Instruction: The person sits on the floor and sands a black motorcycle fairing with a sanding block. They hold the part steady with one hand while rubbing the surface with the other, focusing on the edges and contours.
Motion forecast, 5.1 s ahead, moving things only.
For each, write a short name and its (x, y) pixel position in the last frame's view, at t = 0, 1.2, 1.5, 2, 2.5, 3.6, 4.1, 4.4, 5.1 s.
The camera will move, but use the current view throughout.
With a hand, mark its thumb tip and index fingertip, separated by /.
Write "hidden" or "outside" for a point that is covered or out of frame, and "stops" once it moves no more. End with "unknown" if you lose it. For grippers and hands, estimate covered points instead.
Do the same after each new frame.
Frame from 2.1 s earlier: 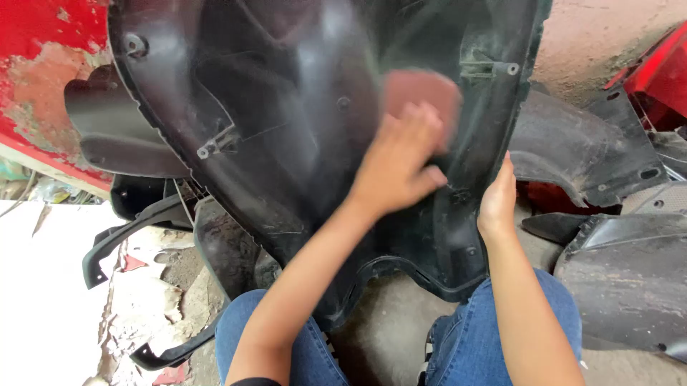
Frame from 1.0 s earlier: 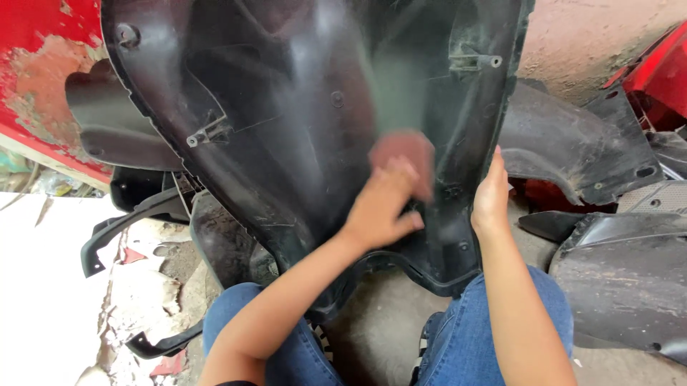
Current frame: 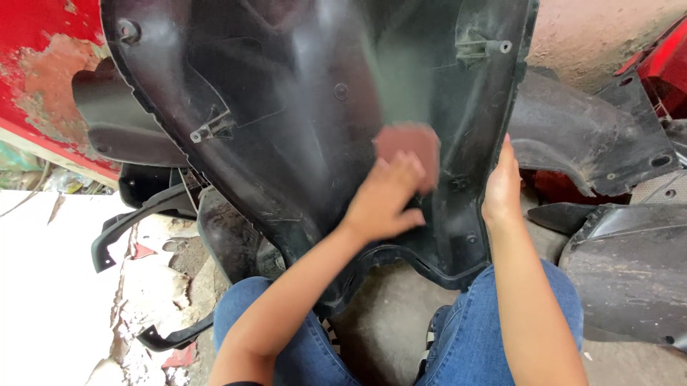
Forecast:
reddish-brown piece of sandpaper: (408, 155) (402, 103) (381, 81) (394, 69) (434, 105) (395, 95) (446, 124) (412, 110) (432, 148)
left hand: (425, 215)/(418, 162) (425, 165)/(408, 110) (416, 149)/(395, 94) (429, 135)/(406, 78) (445, 177)/(437, 114) (429, 155)/(407, 101) (454, 185)/(440, 126) (431, 171)/(417, 120) (438, 210)/(432, 154)

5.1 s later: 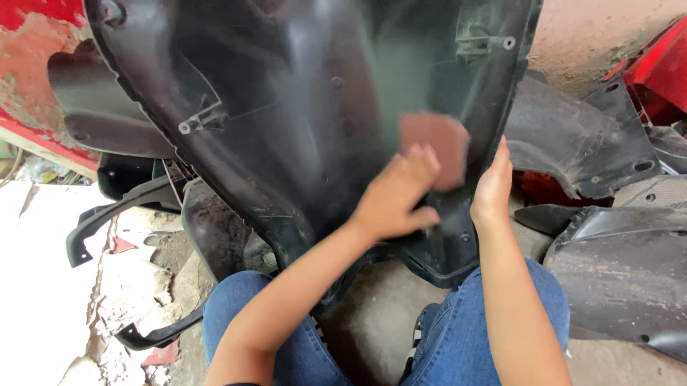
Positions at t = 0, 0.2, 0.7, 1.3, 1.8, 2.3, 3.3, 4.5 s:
large black plastic motorcycle fairing: (320, 93) (322, 94) (318, 94) (324, 87) (359, 94) (371, 95) (336, 93) (339, 89)
reddish-brown piece of sandpaper: (434, 150) (454, 163) (440, 159) (444, 165) (454, 159) (454, 145) (453, 154) (460, 142)
left hand: (438, 213)/(433, 157) (435, 222)/(447, 169) (440, 191)/(473, 172) (450, 196)/(476, 165) (454, 186)/(483, 159) (448, 173)/(475, 142) (452, 177)/(479, 150) (456, 174)/(482, 140)
right hand: (504, 140)/(480, 127) (509, 140)/(485, 134) (529, 132)/(490, 130) (535, 132)/(492, 132) (539, 133)/(495, 130) (529, 129)/(499, 128) (475, 151)/(449, 156) (478, 149)/(452, 156)

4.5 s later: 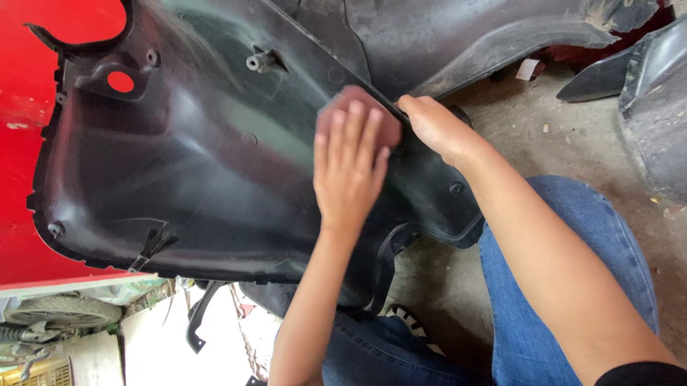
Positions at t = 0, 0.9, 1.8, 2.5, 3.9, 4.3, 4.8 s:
large black plastic motorcycle fairing: (236, 153) (237, 155) (242, 160) (246, 159) (238, 162) (231, 164) (229, 171)
reddish-brown piece of sandpaper: (359, 122) (415, 179) (411, 169) (398, 169) (436, 207) (298, 238) (218, 310)
left hand: (383, 147)/(372, 110) (445, 207)/(437, 167) (433, 196)/(431, 160) (417, 190)/(417, 159) (433, 228)/(454, 203) (270, 239)/(268, 235) (187, 309)/(198, 287)
right hand: (401, 102)/(385, 123) (345, 55)/(371, 78) (346, 67)/(364, 84) (351, 68)/(367, 83) (355, 73)/(368, 86) (370, 115)/(377, 117) (407, 165)/(420, 147)

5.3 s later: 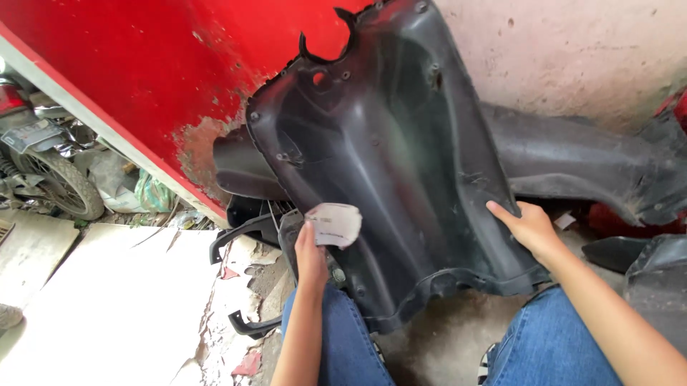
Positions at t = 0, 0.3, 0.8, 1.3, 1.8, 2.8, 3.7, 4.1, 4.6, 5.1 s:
large black plastic motorcycle fairing: (384, 166) (374, 159) (361, 143) (365, 136) (363, 137) (356, 118) (330, 117) (345, 113) (350, 109) (350, 108)
reddish-brown piece of sandpaper: (334, 224) (292, 206) (240, 145) (247, 157) (266, 198) (345, 220) (315, 213) (347, 203) (356, 194) (361, 190)
left hand: (308, 224)/(318, 217) (270, 198)/(282, 186) (233, 129)/(245, 123) (245, 139)/(254, 133) (268, 186)/(278, 178) (321, 204)/(327, 196) (288, 202)/(296, 201) (319, 193)/(318, 189) (326, 188)/(325, 188) (340, 193)/(338, 190)
right hand: (492, 206)/(496, 214) (492, 177)/(495, 180) (449, 106)/(450, 115) (520, 118)/(491, 119) (457, 168)/(463, 152) (450, 125)/(450, 128) (428, 159)/(454, 144) (361, 219)/(370, 190) (383, 195)/(395, 171) (360, 206)/(363, 192)

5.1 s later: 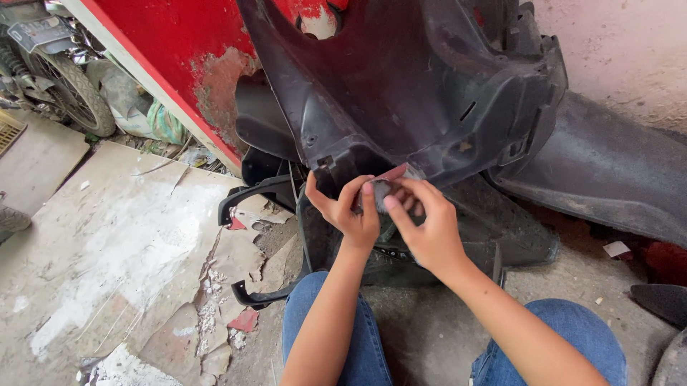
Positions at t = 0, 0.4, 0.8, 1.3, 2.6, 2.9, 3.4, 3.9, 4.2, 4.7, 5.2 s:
large black plastic motorcycle fairing: (404, 77) (401, 76) (402, 74) (407, 77) (400, 100) (399, 100) (397, 102) (399, 97) (404, 94) (406, 91) (414, 95)
reddish-brown piece of sandpaper: (393, 184) (409, 165) (429, 177) (459, 163) (447, 191) (444, 190) (445, 192) (446, 189) (452, 185) (449, 193) (434, 198)
left hand: (368, 183)/(365, 179) (377, 192)/(367, 178) (349, 188)/(316, 177) (344, 177)/(324, 177) (294, 184)/(281, 187) (283, 177)/(279, 170) (283, 186)/(305, 171) (331, 183)/(317, 164) (336, 173)/(332, 160) (337, 175)/(338, 157) (300, 187)/(337, 162)
right hand: (388, 204)/(395, 187) (441, 160)/(435, 158) (459, 152)/(455, 147) (481, 146)/(484, 147) (466, 178)/(537, 143) (462, 175)/(533, 147) (464, 178)/(532, 147) (466, 176)/(535, 149) (470, 175)/(543, 149) (459, 186)/(462, 172) (413, 224)/(447, 181)

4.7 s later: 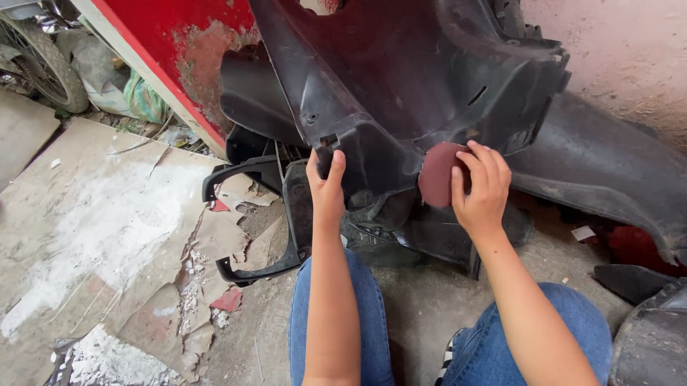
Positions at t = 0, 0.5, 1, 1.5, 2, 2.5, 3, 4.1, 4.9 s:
large black plastic motorcycle fairing: (410, 69) (417, 74) (416, 79) (420, 75) (431, 77) (423, 76) (423, 76) (425, 76) (420, 82)
reddish-brown piece of sandpaper: (448, 174) (433, 178) (433, 177) (377, 152) (376, 151) (376, 161) (377, 164) (391, 168) (393, 198)
left hand: (339, 153)/(338, 137) (299, 166)/(336, 142) (320, 165)/(341, 148) (321, 167)/(344, 151) (325, 179)/(340, 162) (309, 182)/(344, 155) (309, 182)/(341, 152) (307, 186)/(341, 151) (311, 188)/(340, 156)
right hand: (458, 167)/(462, 153) (411, 204)/(448, 161) (410, 211)/(453, 166) (376, 180)/(383, 140) (368, 163)/(372, 139) (363, 180)/(373, 162) (367, 181)/(377, 165) (386, 182)/(398, 157) (387, 209)/(390, 193)

